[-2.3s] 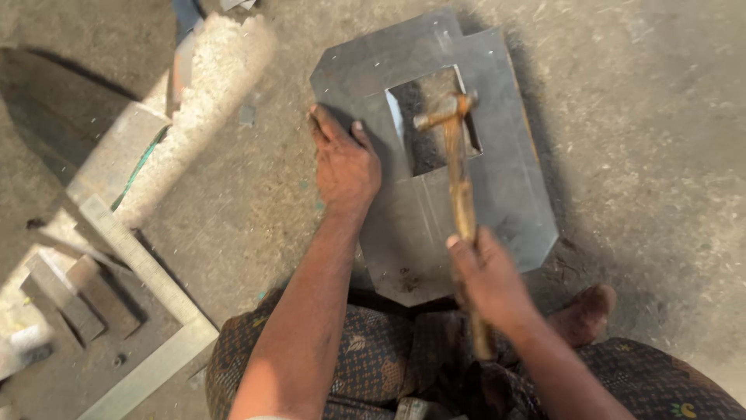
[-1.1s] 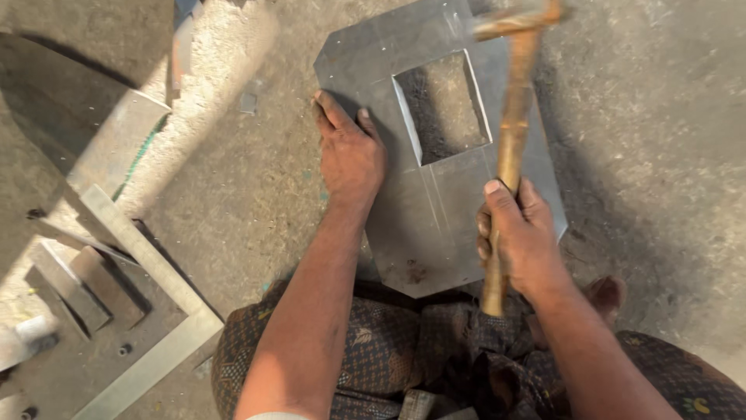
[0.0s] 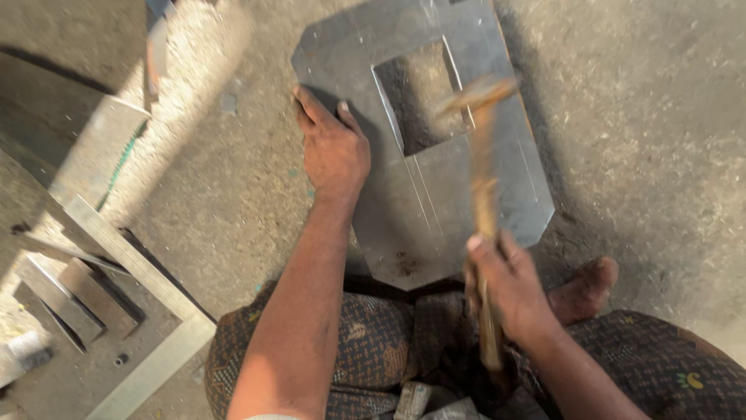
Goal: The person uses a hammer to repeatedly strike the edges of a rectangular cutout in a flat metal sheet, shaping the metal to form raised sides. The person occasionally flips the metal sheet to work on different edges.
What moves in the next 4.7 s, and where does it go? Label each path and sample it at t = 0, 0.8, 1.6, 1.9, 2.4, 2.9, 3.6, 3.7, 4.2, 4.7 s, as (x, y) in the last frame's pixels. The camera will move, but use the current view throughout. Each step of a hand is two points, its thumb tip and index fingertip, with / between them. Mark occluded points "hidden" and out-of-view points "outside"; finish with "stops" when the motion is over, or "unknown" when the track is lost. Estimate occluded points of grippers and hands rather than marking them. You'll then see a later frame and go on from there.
ball-peen hammer with wooden handle: (485, 210) (464, 149) (493, 211) (623, 206) (695, 130) (589, 176) (652, 184) (653, 184) (623, 168) (534, 145)
grey metal sheet with rectangular cutout: (423, 138) (423, 141) (411, 144) (420, 165) (421, 167) (451, 54) (496, 98) (494, 160) (396, 173) (408, 86)
left hand: (344, 106)/(292, 86) (340, 107)/(291, 91) (327, 109)/(275, 93) (340, 131)/(274, 123) (321, 113)/(301, 89) (322, 117)/(299, 104) (369, 203)/(375, 194) (381, 233)/(395, 219) (346, 207)/(304, 189) (349, 106)/(315, 98)
right hand: (467, 244)/(467, 253) (445, 181)/(447, 188) (499, 256)/(487, 264) (601, 220)/(588, 230) (663, 195)/(640, 195) (547, 196)/(548, 194) (577, 208)/(580, 202) (579, 207)/(582, 201) (556, 202)/(560, 202) (536, 190)/(553, 148)

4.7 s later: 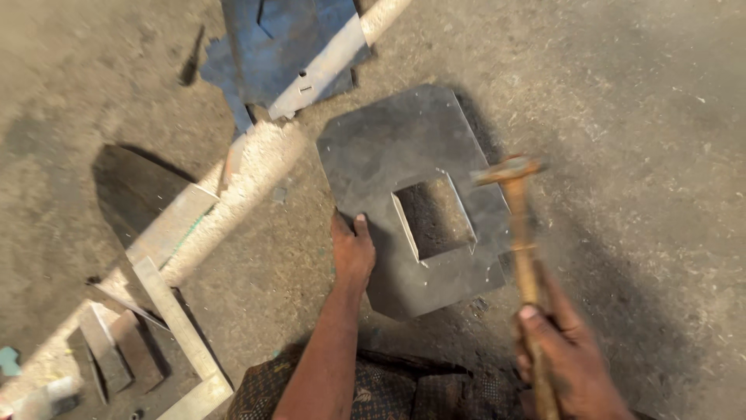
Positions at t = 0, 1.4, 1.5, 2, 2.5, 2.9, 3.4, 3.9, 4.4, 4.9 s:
ball-peen hammer with wooden handle: (527, 268) (511, 263) (464, 287) (493, 295) (469, 321) (480, 316) (453, 275) (461, 233) (458, 257) (468, 300)
grey metal sheet with rectangular cutout: (416, 201) (413, 192) (416, 190) (408, 185) (413, 184) (413, 185) (416, 181) (413, 180) (403, 166) (404, 179)
left hand: (363, 215)/(334, 205) (369, 208)/(328, 198) (371, 205)/(329, 195) (366, 207)/(327, 197) (367, 204)/(328, 194) (365, 203)/(325, 194) (369, 203)/(332, 191) (364, 202)/(327, 191) (362, 203)/(328, 182) (399, 262)/(364, 184)
right hand: (530, 313)/(546, 271) (489, 304)/(512, 261) (477, 311)/(497, 269) (488, 334)/(502, 294) (476, 362)/(494, 318) (472, 351)/(490, 307) (459, 311)/(478, 263) (449, 282)/(465, 235) (458, 301)/(475, 257) (463, 344)/(478, 308)

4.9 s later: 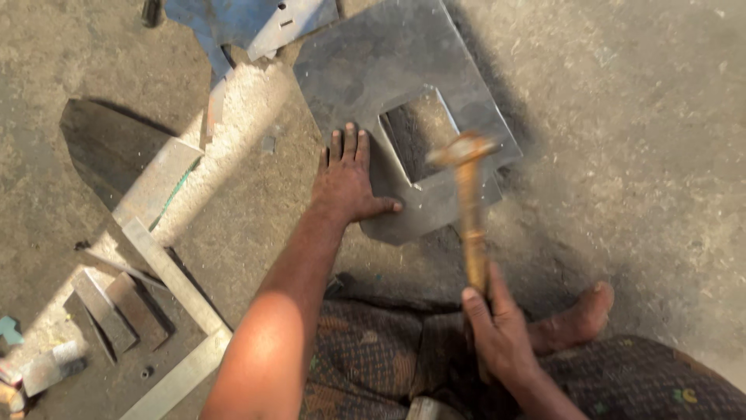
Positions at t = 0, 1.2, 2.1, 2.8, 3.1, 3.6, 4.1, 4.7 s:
ball-peen hammer with wooden handle: (474, 247) (469, 213) (457, 169) (478, 229) (474, 225) (477, 192) (459, 179) (461, 158)
grey metal sheet with rectangular cutout: (406, 119) (412, 113) (413, 102) (415, 110) (423, 110) (419, 111) (424, 112) (423, 117)
left hand: (401, 211)/(361, 126) (405, 216)/(365, 123) (410, 208)/(367, 113) (410, 212)/(373, 117) (412, 209)/(377, 112) (412, 206)/(376, 109) (413, 207)/(378, 111) (417, 209)/(383, 112)
right hand: (470, 291)/(483, 255) (464, 251)/(463, 262) (457, 212)/(465, 221) (481, 269)/(489, 275) (482, 264)/(488, 270) (464, 244)/(473, 250) (455, 225)/(470, 230) (462, 210)/(476, 219)

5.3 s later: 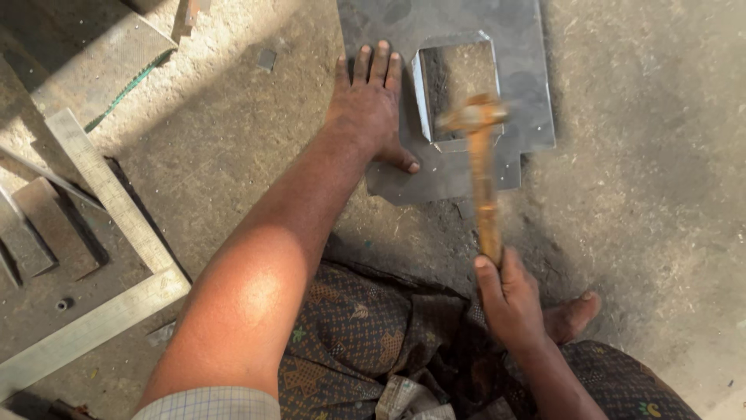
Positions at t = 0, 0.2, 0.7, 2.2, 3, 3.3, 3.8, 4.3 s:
ball-peen hammer with wooden handle: (487, 216) (481, 214) (487, 188) (477, 119) (525, 171) (643, 192) (645, 176) (606, 171)
grey metal sheet with rectangular cutout: (445, 72) (444, 71) (444, 78) (446, 79) (435, 46) (426, 55) (391, 75) (439, 123)
left hand: (413, 173)/(394, 50) (412, 174)/(393, 49) (412, 177)/(394, 53) (411, 174)/(397, 51) (385, 162)/(377, 29) (361, 85)/outside (394, 137)/(397, 119) (376, 143)/(339, 84)
right hand: (480, 259)/(487, 263) (478, 257)/(489, 257) (474, 236)/(491, 235) (470, 168)/(482, 181) (513, 234)/(511, 236) (598, 247)/(582, 251) (609, 227)/(587, 242) (583, 222)/(560, 237)

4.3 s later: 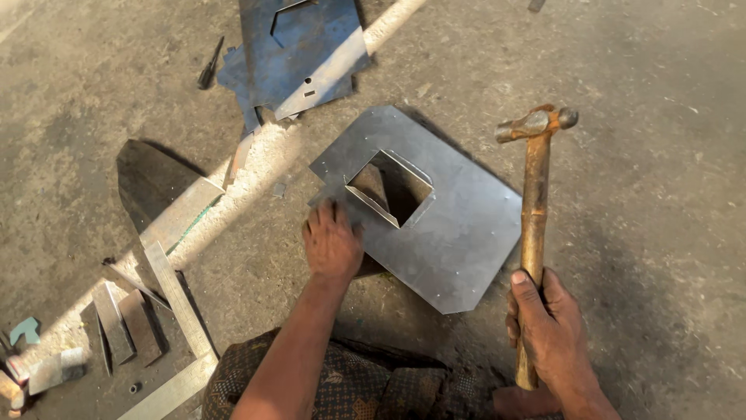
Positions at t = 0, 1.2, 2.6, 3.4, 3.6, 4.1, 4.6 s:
ball-peen hammer with wooden handle: (533, 228) (433, 225) (418, 273) (429, 287) (427, 279) (405, 253) (412, 224)
left hand: (368, 229)/(338, 193) (355, 259)/(342, 180) (355, 247)/(338, 169) (359, 244)/(340, 167) (359, 245)/(339, 166) (362, 244)/(344, 166) (361, 250)/(343, 171)
right hand: (519, 274)/(513, 292) (427, 243)/(446, 226) (417, 299)/(438, 275) (412, 322)/(438, 291) (417, 310)/(441, 278) (396, 277)/(425, 254) (399, 245)/(425, 221)

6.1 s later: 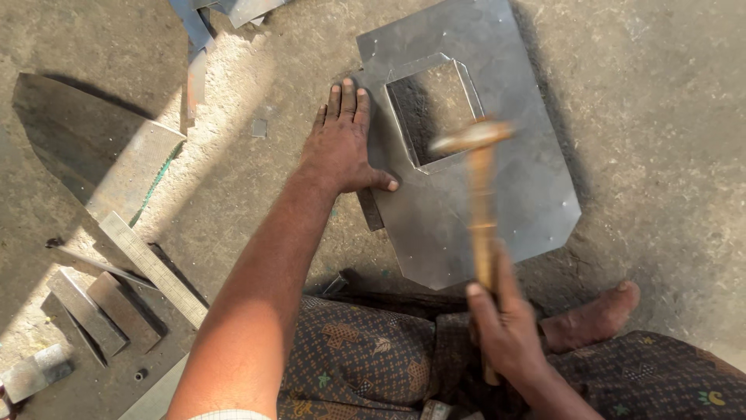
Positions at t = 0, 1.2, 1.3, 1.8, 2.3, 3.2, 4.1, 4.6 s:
ball-peen hammer with wooden handle: (483, 237) (465, 165) (467, 165) (466, 232) (495, 209) (466, 163) (497, 196) (495, 266)
grey metal sheet with rectangular cutout: (466, 140) (471, 148) (469, 148) (471, 149) (467, 149) (470, 160) (472, 165) (476, 173)
left hand: (394, 193)/(358, 89) (401, 204)/(360, 101) (400, 204)/(360, 100) (400, 199)/(361, 95) (402, 200)/(363, 97) (402, 212)/(372, 98) (407, 216)/(383, 104) (416, 223)/(394, 113)
right hand: (476, 291)/(499, 242) (456, 222)/(481, 171) (453, 222)/(479, 172) (471, 278)/(490, 233) (478, 259)/(500, 216) (457, 216)/(482, 175) (482, 257)/(517, 215) (497, 313)/(515, 308)

